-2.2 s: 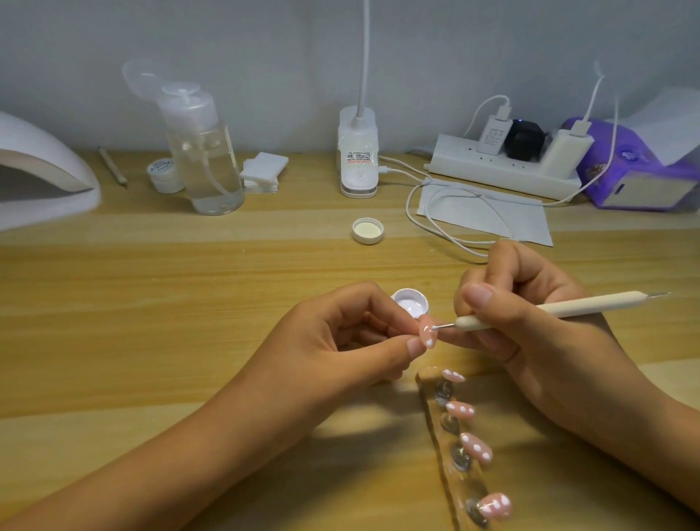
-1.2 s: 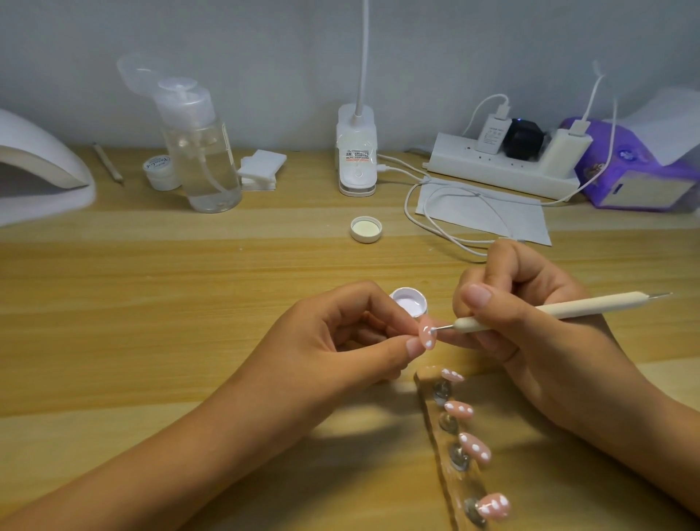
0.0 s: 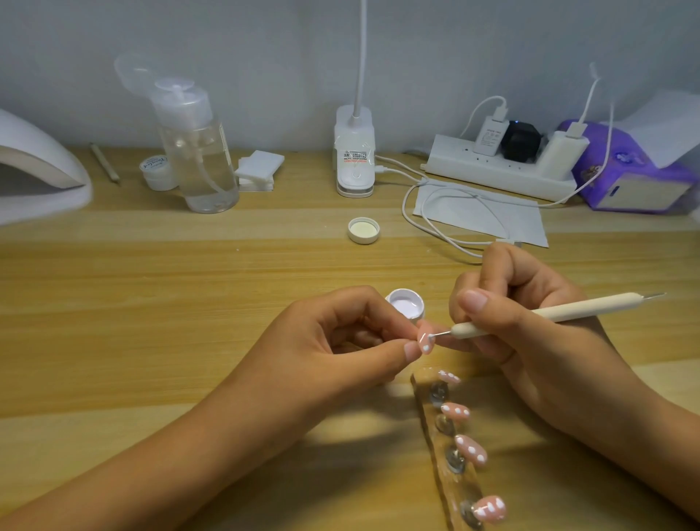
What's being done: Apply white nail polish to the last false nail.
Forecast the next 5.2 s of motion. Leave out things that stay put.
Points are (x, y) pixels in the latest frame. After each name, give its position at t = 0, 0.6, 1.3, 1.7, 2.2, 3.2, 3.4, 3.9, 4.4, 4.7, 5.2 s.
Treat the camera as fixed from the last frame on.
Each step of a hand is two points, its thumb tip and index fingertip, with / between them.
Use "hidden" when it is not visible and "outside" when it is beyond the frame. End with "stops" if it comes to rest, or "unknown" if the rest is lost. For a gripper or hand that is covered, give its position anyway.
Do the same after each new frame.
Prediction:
cream dotting tool: (552, 314) (552, 313) (564, 299) (480, 260) (515, 251) (555, 307) (554, 309) stops
large pink dotted false nail: (425, 340) (424, 339) (422, 327) (384, 280) (397, 297) (424, 338) stops
left hand: (433, 362)/(427, 350) (425, 356)/(425, 351) (421, 346)/(429, 342) (393, 303)/(396, 289) (401, 315)/(407, 304) (429, 358)/(430, 351) (430, 360)/(428, 353) stops
right hand: (466, 305)/(500, 320) (467, 306)/(502, 319) (485, 271)/(484, 268) (426, 293)/(416, 289) (442, 274)/(432, 267) (470, 295)/(506, 309) (468, 297)/(500, 309) (466, 297)/(498, 310) stops

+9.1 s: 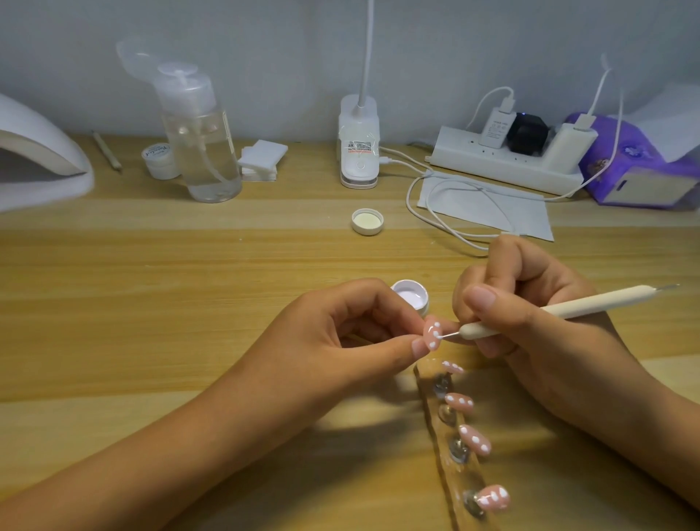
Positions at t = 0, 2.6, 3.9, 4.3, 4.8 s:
cream dotting tool: (560, 311) hidden (583, 272) (583, 289) (575, 301)
large pink dotted false nail: (432, 334) hidden outside stops
pink dotted false nail: (475, 439) (475, 439) (440, 325) (439, 329) (444, 333)

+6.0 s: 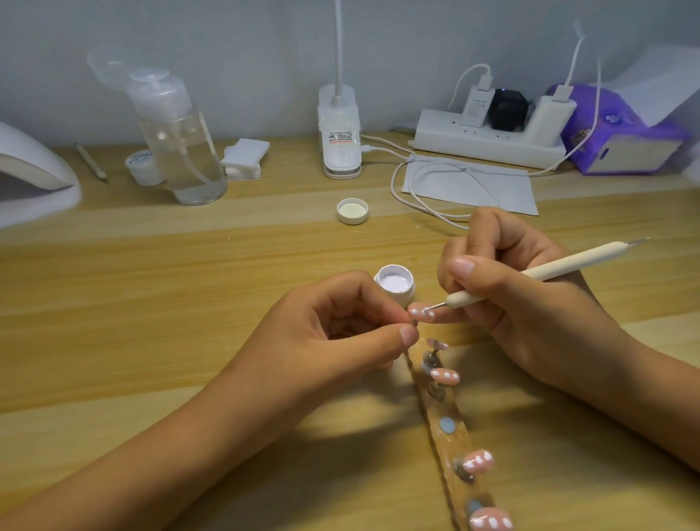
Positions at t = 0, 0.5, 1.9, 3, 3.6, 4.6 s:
cream dotting tool: (538, 274) (539, 272) (538, 269) (544, 237) (546, 239) (484, 215)
pink dotted false nail: (422, 313) (422, 313) (422, 312) (468, 414) (458, 411) (458, 411)
pink dotted false nail: (478, 461) (478, 461) (478, 461) (478, 461) (476, 461) (389, 262)
left hand: (418, 343)/(418, 337) (419, 341)/(418, 337) (418, 342)/(421, 334) (472, 388)/(444, 397) (457, 424)/(429, 425) (404, 296)/(410, 280)
right hand: (454, 268)/(489, 279) (456, 264)/(488, 275) (454, 267)/(489, 276) (479, 205)/(506, 245) (478, 205)/(503, 243) (429, 238)/(418, 235)

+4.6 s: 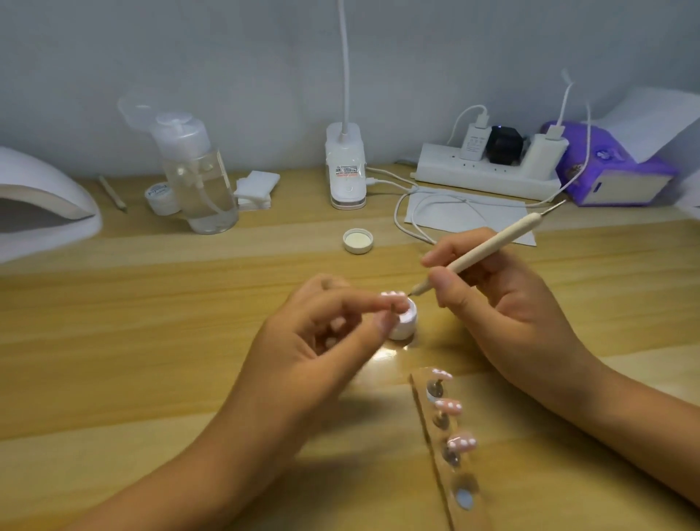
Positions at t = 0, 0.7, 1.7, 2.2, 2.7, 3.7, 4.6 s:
cream dotting tool: (481, 252) (457, 267) (539, 308) (536, 315) (535, 317) (534, 316) (519, 288)
pink dotted false nail: (394, 298) (379, 297) (414, 336) (415, 337) (415, 337) (415, 338) (472, 511)
left hand: (408, 330)/(413, 314) (374, 320)/(383, 307) (413, 352)/(419, 345) (414, 352)/(418, 344) (414, 350)/(420, 342) (413, 353)/(416, 346) (469, 477)/(455, 481)
right hand: (430, 272)/(420, 269) (415, 289)/(409, 297) (452, 303)/(494, 312) (450, 309)/(485, 315) (453, 306)/(482, 317) (453, 312)/(484, 319) (453, 265)/(459, 265)

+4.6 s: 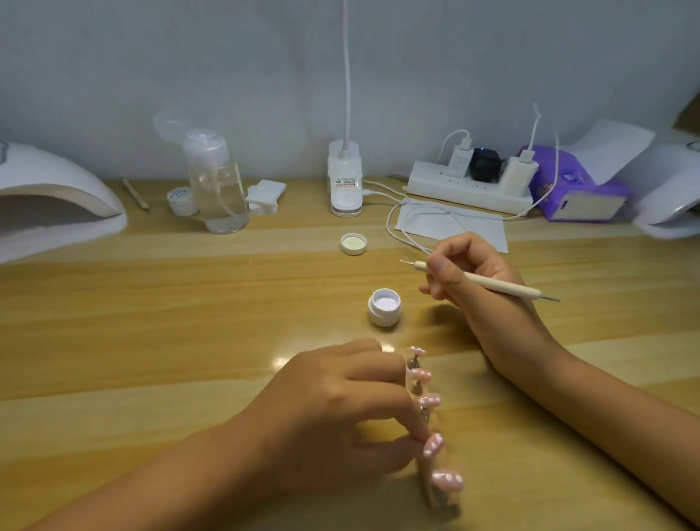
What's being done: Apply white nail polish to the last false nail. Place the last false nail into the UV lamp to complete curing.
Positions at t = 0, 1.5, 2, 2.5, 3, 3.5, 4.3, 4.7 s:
cream dotting tool: (481, 281) (435, 289) stops
large pink dotted false nail: (446, 481) hidden hidden (675, 280) stops
amber holder strip with dotted nails: (425, 422) hidden hidden (657, 265) stops

